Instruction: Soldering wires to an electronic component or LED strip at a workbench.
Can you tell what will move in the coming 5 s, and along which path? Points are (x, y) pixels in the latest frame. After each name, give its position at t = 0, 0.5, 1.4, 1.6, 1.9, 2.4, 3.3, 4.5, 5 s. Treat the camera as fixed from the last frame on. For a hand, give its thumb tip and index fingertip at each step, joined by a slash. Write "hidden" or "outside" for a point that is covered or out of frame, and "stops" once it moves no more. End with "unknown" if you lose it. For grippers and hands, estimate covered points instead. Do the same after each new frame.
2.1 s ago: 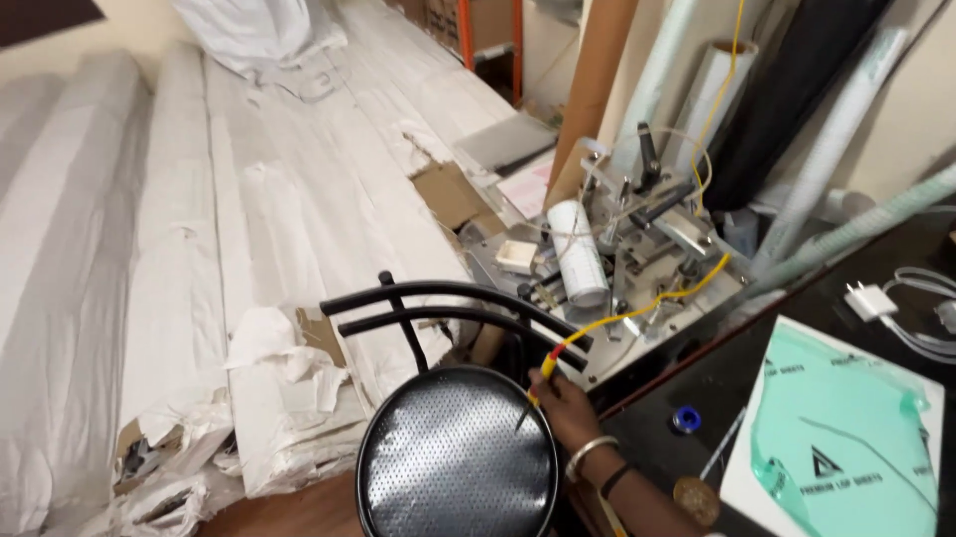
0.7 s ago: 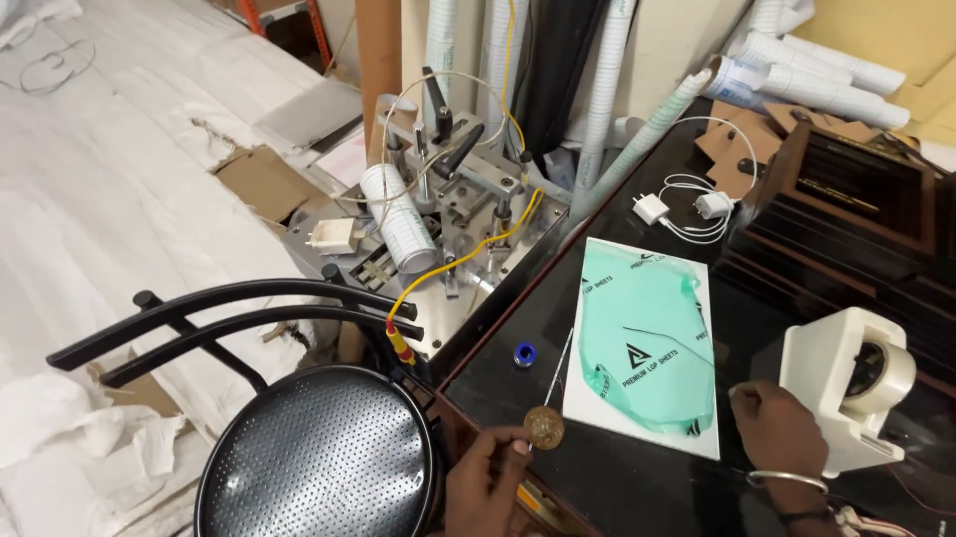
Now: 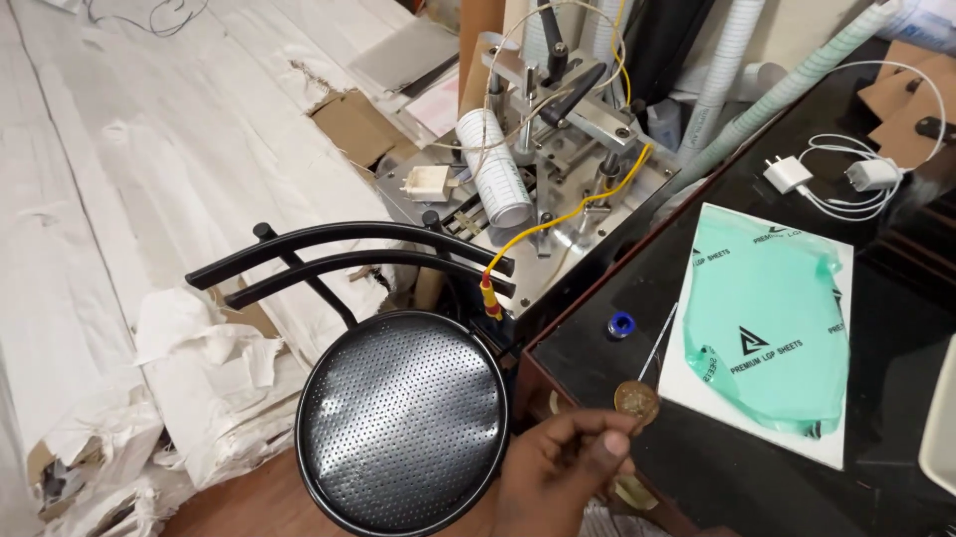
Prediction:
thin dark wire: (730, 415) (687, 523) (697, 461) (698, 452) (700, 441) (635, 439) (623, 442) (610, 454) (611, 444)
left hand: (619, 437)/(627, 431) (633, 528)/(644, 513) outside outside (583, 497)/(586, 487) (575, 451)/(565, 435) stops
right hand: (712, 514)/(704, 496) (747, 525)/(720, 478) (665, 530)/(667, 503) (657, 517)/(657, 488) (679, 438)/(681, 423) (603, 444)/(600, 430) (596, 443)/(593, 427) (591, 447)/(590, 430) (589, 446)/(588, 431)

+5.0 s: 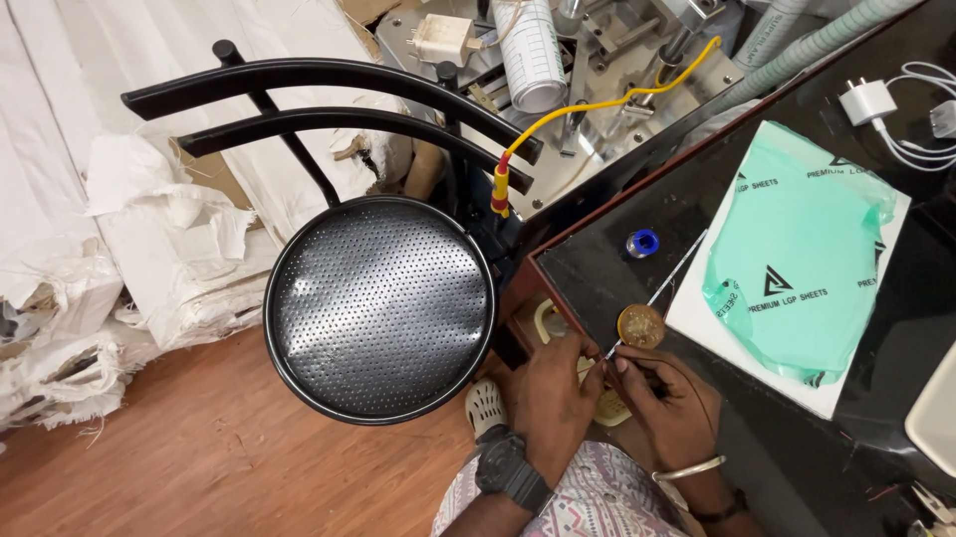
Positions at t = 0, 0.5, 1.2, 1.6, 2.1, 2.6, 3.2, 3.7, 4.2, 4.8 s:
thin dark wire: (675, 370) (670, 375) (671, 374) (667, 383) (670, 369) (676, 370) (673, 367) (638, 356) (637, 343) (829, 374)
left hand: (598, 369)/(589, 352) (597, 368)/(587, 351) (598, 369)/(587, 351) (597, 368)/(587, 350) (597, 370)/(587, 350) (598, 369)/(586, 352) (598, 369)/(587, 352) (599, 369)/(588, 351) (599, 369)/(588, 350) (731, 454)/(778, 411)
right hand: (621, 366)/(621, 351) (622, 366)/(623, 349) (622, 365)/(623, 349) (620, 367)/(624, 350) (618, 367)/(620, 352) (621, 367)/(623, 352) (621, 364)/(626, 350) (621, 362)/(630, 355) (622, 360)/(630, 355) (828, 447)/(811, 442)

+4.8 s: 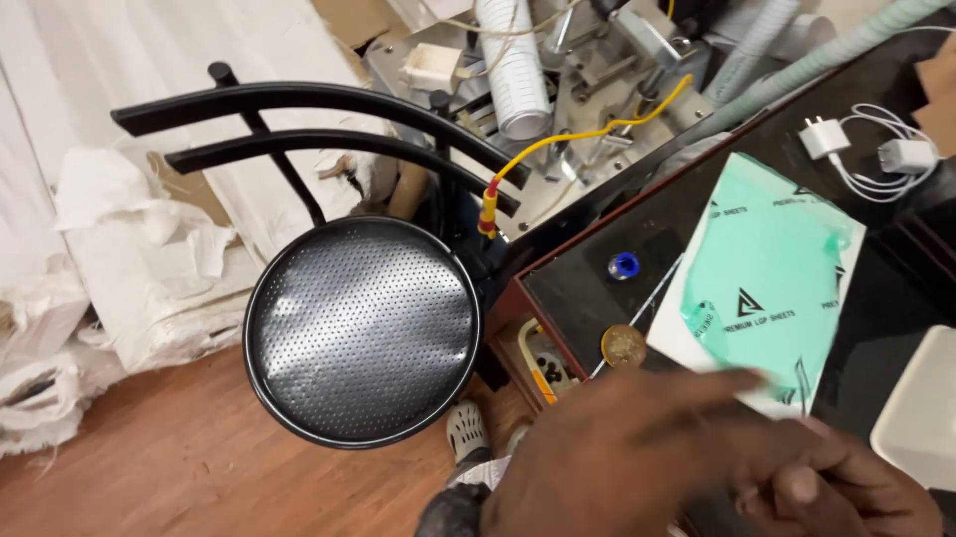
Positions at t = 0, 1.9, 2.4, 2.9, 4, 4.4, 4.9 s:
thin dark wire: (801, 391) hidden hidden hidden (835, 518) (786, 513) (792, 499)
left hand: (709, 464)/(751, 424) (637, 342)/(644, 312) (583, 344)/(585, 323) (770, 488)/(762, 457) outside/(785, 514) (812, 531)/(772, 510) (780, 513)/(755, 493)
right hand: (801, 461)/(786, 456) outside (933, 530)/(916, 523) unknown

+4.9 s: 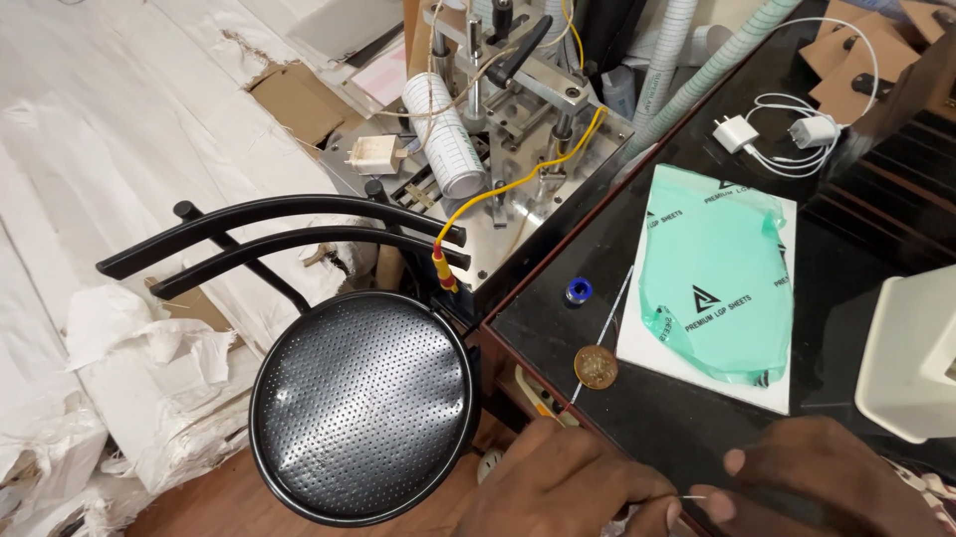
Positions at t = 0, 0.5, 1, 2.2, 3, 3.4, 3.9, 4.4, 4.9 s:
thin dark wire: (687, 497) (694, 514) (673, 509) (673, 468) (678, 493) (683, 490) (681, 495) (683, 496) hidden
left hand: (678, 513)/(658, 499) (687, 524)/(665, 511) (676, 515)/(661, 511) (669, 480)/(653, 469) (676, 495)/(660, 496) (669, 495)/(654, 491) (670, 498)/(653, 495) (681, 505)/(654, 495) (671, 505)/(661, 494)
right hand: (726, 514)/(724, 487) (714, 524)/(724, 508) (684, 498)/(693, 518) (712, 503)/(726, 469) (701, 480)/(713, 489) (711, 495)/(722, 451) (688, 493)/(704, 489) (728, 506)/(741, 486) (719, 496)/(711, 504)

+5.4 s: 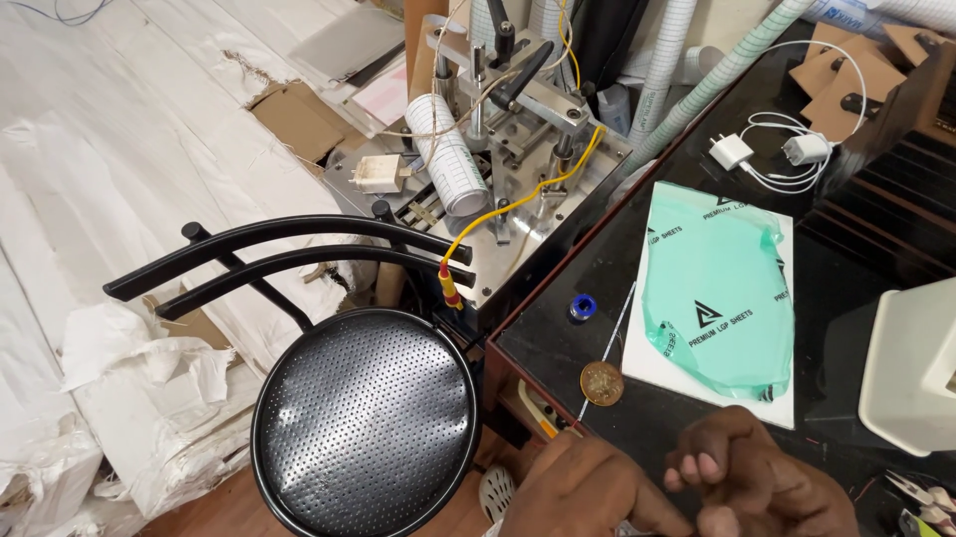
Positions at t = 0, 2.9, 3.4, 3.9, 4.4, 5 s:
thin dark wire: hidden hidden hidden (605, 476) (596, 450) (600, 453)
left hand: (678, 518)/(651, 529) (715, 484)/(682, 483) (637, 489)/(633, 483) (573, 460)/(561, 436) stops
right hand: (754, 494)/(722, 501) (688, 507)/(665, 476) (698, 492)/(697, 465) (615, 460)/(614, 447) (595, 459)/(603, 453) (594, 460)/(603, 452)

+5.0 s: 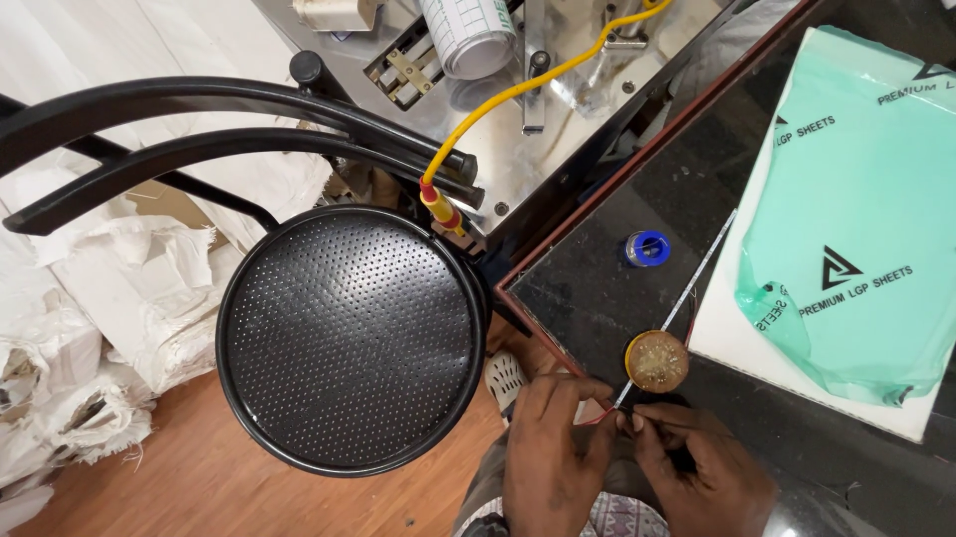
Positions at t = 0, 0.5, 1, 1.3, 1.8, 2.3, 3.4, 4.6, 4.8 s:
thin dark wire: (650, 421) (658, 423) (654, 413) (651, 417) (652, 422) (653, 423) (676, 452) (639, 403) (638, 401)
right hand: (638, 424)/(652, 416) (635, 424)/(650, 421) (633, 424)/(644, 404) (632, 426)/(641, 408) (632, 423)/(643, 410) (634, 425)/(644, 413) (624, 417)/(642, 404) (637, 408)/(649, 394) (635, 402)/(647, 392)

